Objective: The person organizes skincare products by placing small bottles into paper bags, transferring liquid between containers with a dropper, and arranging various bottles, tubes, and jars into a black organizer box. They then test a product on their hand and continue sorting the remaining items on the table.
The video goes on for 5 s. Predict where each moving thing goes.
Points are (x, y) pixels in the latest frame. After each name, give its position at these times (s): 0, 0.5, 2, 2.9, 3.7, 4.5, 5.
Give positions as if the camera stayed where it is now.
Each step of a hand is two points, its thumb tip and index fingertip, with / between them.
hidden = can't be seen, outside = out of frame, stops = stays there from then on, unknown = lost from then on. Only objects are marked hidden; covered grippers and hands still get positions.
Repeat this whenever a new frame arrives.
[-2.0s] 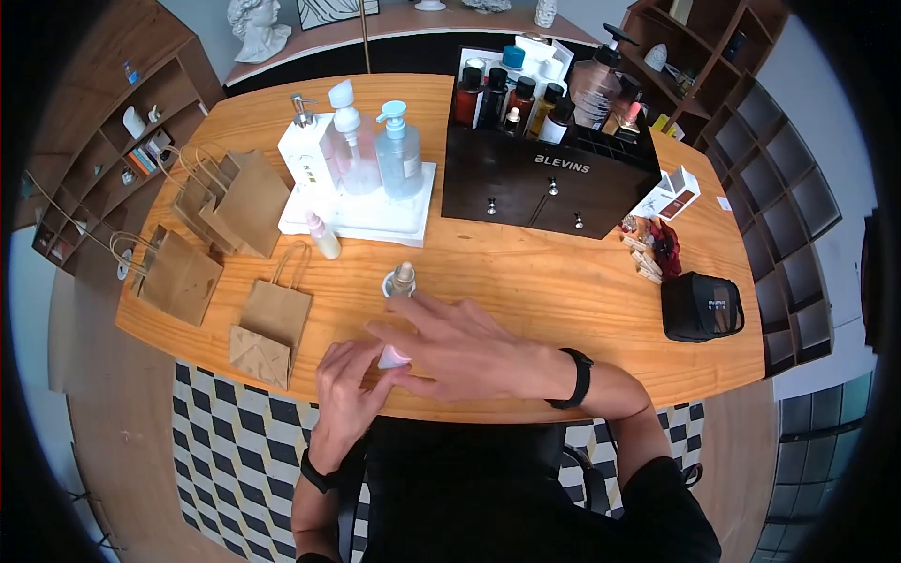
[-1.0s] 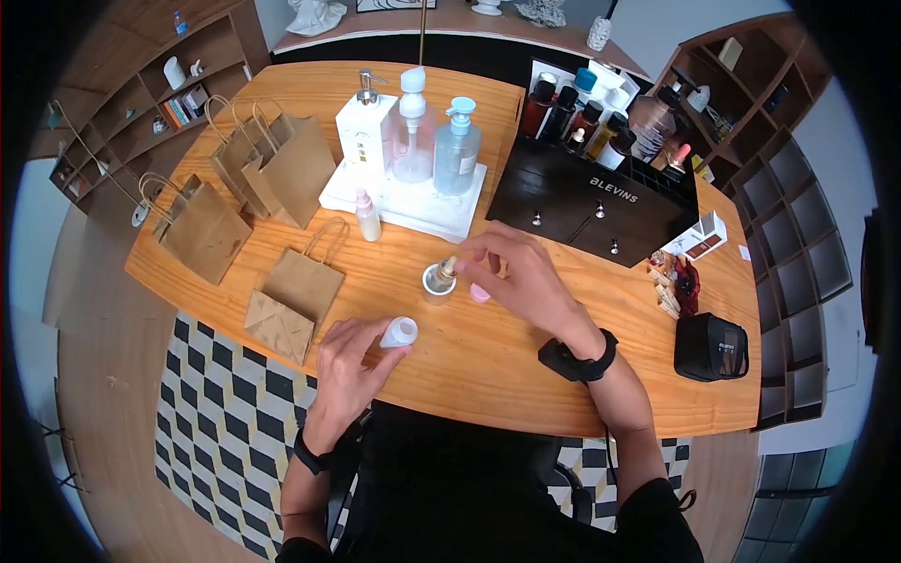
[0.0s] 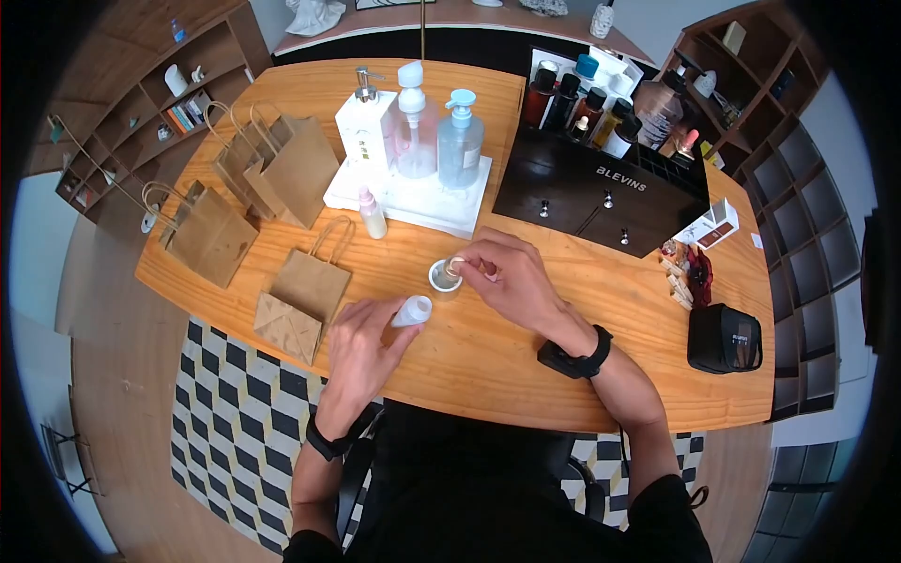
frosted translucent travel bottle: (412, 311) (415, 309) (422, 308) (420, 307) (418, 307) (412, 309) (424, 331)
pink bottle cap: (487, 287) (487, 287) hidden hidden hidden (489, 285) (444, 324)
gold-collared dropper: (452, 267) (460, 257) (449, 280) (445, 284) (443, 286) (451, 263) (451, 263)
left hand: (415, 328)/(404, 301) (419, 324)/(408, 299) (429, 324)/(416, 299) (425, 325)/(413, 299) (423, 324)/(411, 298) (417, 325)/(405, 300) (436, 344)/(427, 316)
right hand: (460, 266)/(460, 260) (467, 256)/(469, 250) (459, 282)/(458, 270) (457, 284)/(456, 275) (453, 287)/(452, 278) (489, 286)/(487, 267) (461, 330)/(448, 312)

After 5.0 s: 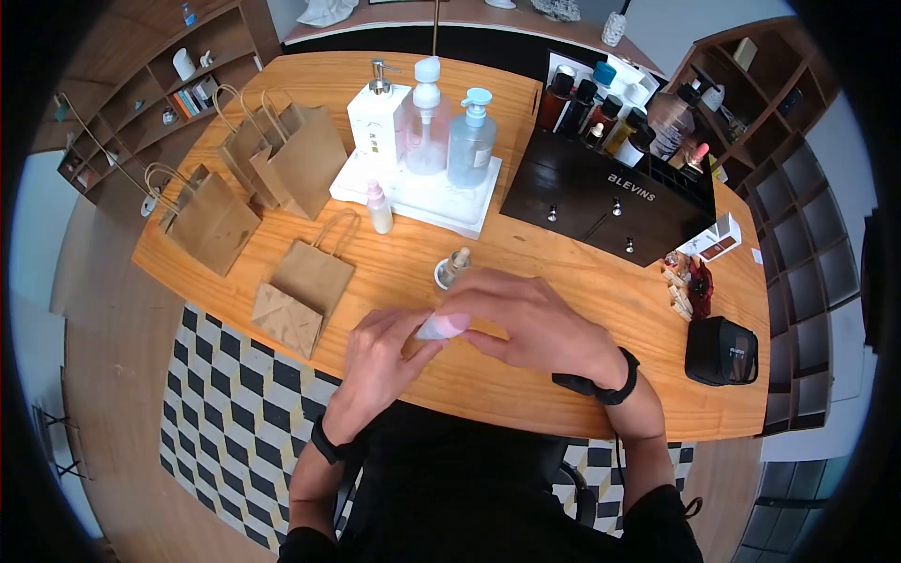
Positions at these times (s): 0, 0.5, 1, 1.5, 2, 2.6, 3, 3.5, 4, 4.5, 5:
frosted translucent travel bottle: (428, 329) (427, 335) (421, 337) (423, 345) (423, 351) (432, 352) (454, 288) (469, 289) (456, 306) (446, 358) (435, 376)
pink bottle cap: (452, 324) (450, 329) (443, 333) (447, 341) (444, 346) (451, 349) (495, 286) (517, 283) (510, 297) (482, 347) (465, 376)
brown paper bag: (303, 296) (303, 296) (303, 296) (303, 296) (303, 296) (305, 292) (270, 333) (310, 345) (333, 335) (374, 357) (379, 369)
left hand: (440, 343)/(431, 314) (440, 347)/(431, 319) (434, 352)/(425, 323) (433, 358)/(426, 330) (432, 362)/(425, 335) (317, 345)/(257, 284) (236, 363)/(216, 311) (258, 360)/(267, 311) (293, 370)/(300, 304) (331, 382)/(332, 311) (333, 384)/(336, 313)
right hand: (467, 331)/(455, 311) (461, 347)/(444, 317) (454, 343)/(437, 302) (456, 352)/(452, 323) (446, 363)/(462, 342) (453, 362)/(457, 335) (477, 310)/(489, 277) (497, 309)/(503, 269) (490, 326)/(492, 276) (477, 368)/(464, 323) (460, 409)/(446, 368)

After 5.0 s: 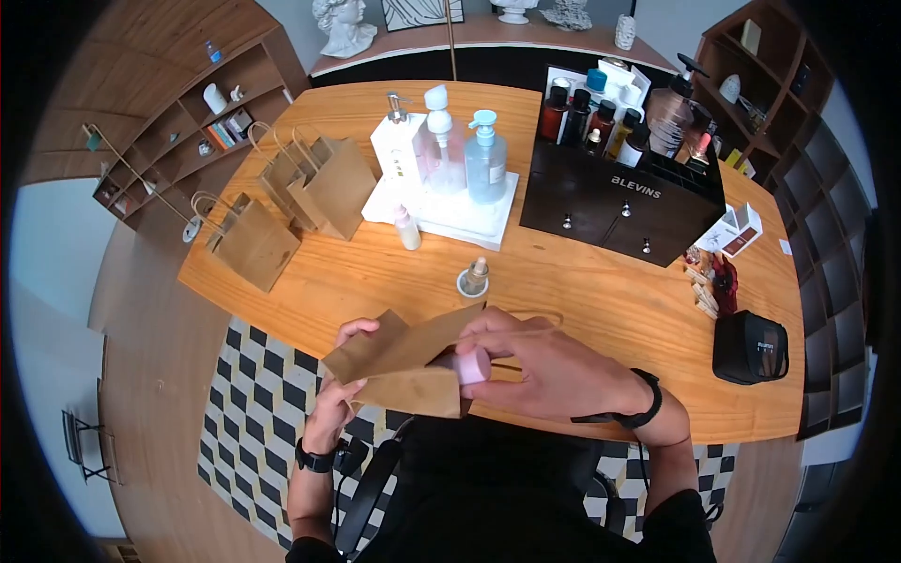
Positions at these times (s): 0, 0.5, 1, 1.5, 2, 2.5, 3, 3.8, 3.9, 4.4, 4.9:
frosted translucent travel bottle: (446, 366) hidden hidden hidden hidden hidden hidden (417, 364) (394, 364) (431, 347) (447, 353)
pink bottle cap: (473, 366) hidden hidden hidden hidden hidden hidden hidden (422, 355) hidden hidden
brown paper bag: (403, 366) (438, 382) (424, 376) (422, 381) (432, 395) (457, 398) (472, 413) (416, 373) (403, 346) (410, 349) (434, 348)
left hand: (361, 378)/(367, 319) (402, 402)/(411, 338) (369, 390)/(377, 320) (344, 365)/(393, 327) (369, 367)/(405, 330) (389, 397)/(421, 335) (397, 397)/(435, 349) (335, 350)/(384, 326) (321, 345)/(375, 322) (357, 349)/(360, 335) (407, 376)/(400, 360)
right hand: (468, 396)/(456, 359) (482, 397)/(461, 383) (486, 414)/(470, 393) (472, 418)/(448, 394) (489, 432)/(474, 411) (511, 452)/(484, 427) (516, 447)/(505, 437) (489, 370)/(485, 349) (494, 355)/(498, 330) (472, 363)/(483, 352) (489, 370)/(505, 348)

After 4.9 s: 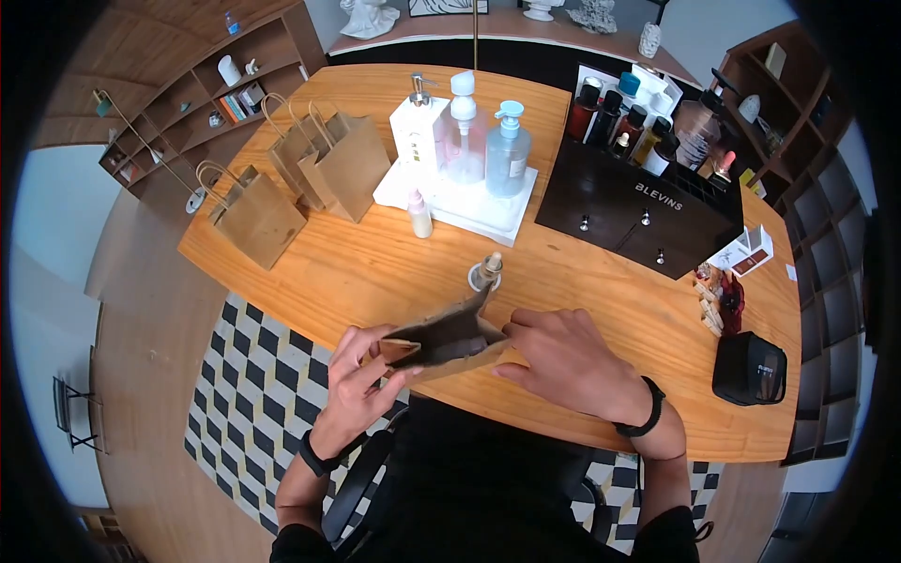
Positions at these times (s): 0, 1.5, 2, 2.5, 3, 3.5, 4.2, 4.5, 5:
brown paper bag: (442, 343) (292, 235) stops
small pink-topped spray bottle: (420, 214) (420, 214) (420, 214) (420, 214) (420, 214) (414, 205) (440, 183) stops
left hand: (410, 369)/(404, 353) (355, 313)/(358, 318) (581, 497)/(574, 481) (602, 473)/(614, 461) (399, 229)/(384, 199) (414, 207)/(395, 200) (441, 184)/(418, 168) (510, 193)/(481, 174) (622, 467)/(628, 451)
right hand: (496, 370)/(515, 348) (514, 360)/(531, 343) (607, 300)/(601, 291) (572, 307)/(578, 274) (580, 307)/(591, 288) (588, 326)/(598, 303) (590, 328)/(600, 305) (579, 313)/(581, 280) (540, 301)/(549, 277)

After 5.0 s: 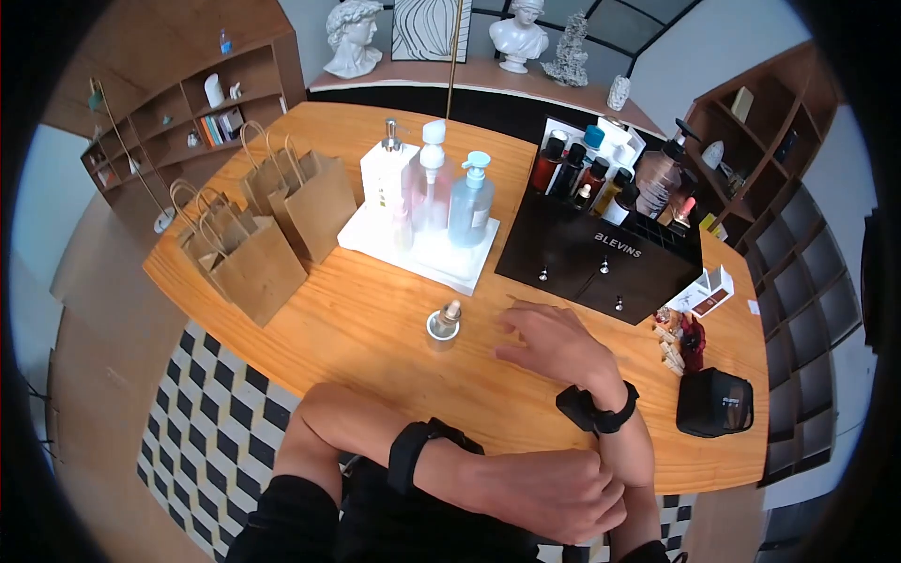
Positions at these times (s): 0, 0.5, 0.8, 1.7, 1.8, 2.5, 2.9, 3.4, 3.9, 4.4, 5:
gold-collared dropper: (449, 315) (449, 315) (449, 314) (473, 241) stops
small white-rimmed glass jar: (441, 332) (441, 332) (442, 330) (463, 251) (461, 255) stops
left hand: (589, 504)/(593, 488) (580, 505)/(588, 486) (581, 501)/(587, 478) (589, 511)/(597, 486) (588, 511)/(596, 486) (613, 431)/(641, 407) (629, 403)/(648, 321) (592, 369)/(652, 323) (590, 450)/(636, 385) (598, 354)/(652, 307) (607, 377)/(642, 349)
right hand: (498, 348)/(508, 324) (445, 350)/(461, 265) (444, 347)/(455, 266) (457, 257)/(482, 205) (457, 260)/(480, 210) (515, 346)/(515, 338) (568, 363)/(541, 345) (557, 389)/(541, 397) (524, 434)/(502, 406) (553, 380)/(541, 375) (546, 397)/(538, 363)

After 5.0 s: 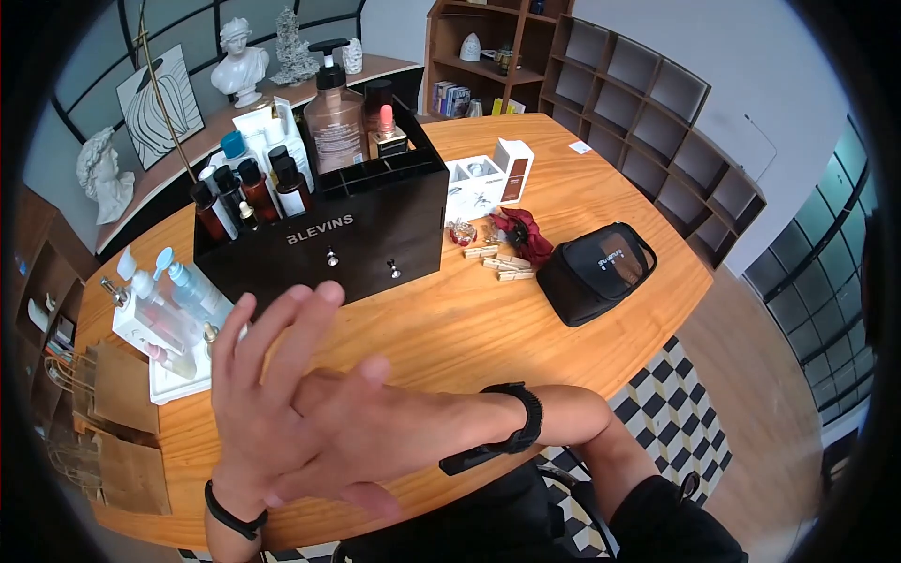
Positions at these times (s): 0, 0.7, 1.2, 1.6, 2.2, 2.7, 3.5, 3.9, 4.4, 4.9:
left hand: (368, 405)/(373, 352) (351, 465)/(331, 364) outside/(391, 479) (367, 512)/(402, 446) (359, 522)/(395, 440) (372, 517)/(400, 439) (386, 513)/(395, 440) (388, 500)/(393, 436) (410, 513)/(404, 445) (401, 513)/(387, 446)
right hand: (287, 490)/(278, 445) (293, 487)/(283, 463) (314, 510)/(280, 491) (332, 522)/(304, 498) (337, 504)/(330, 496) (350, 515)/(331, 503) (334, 507)/(320, 505) (370, 527)/(350, 521) (390, 506)/(382, 487) (408, 455)/(375, 439)

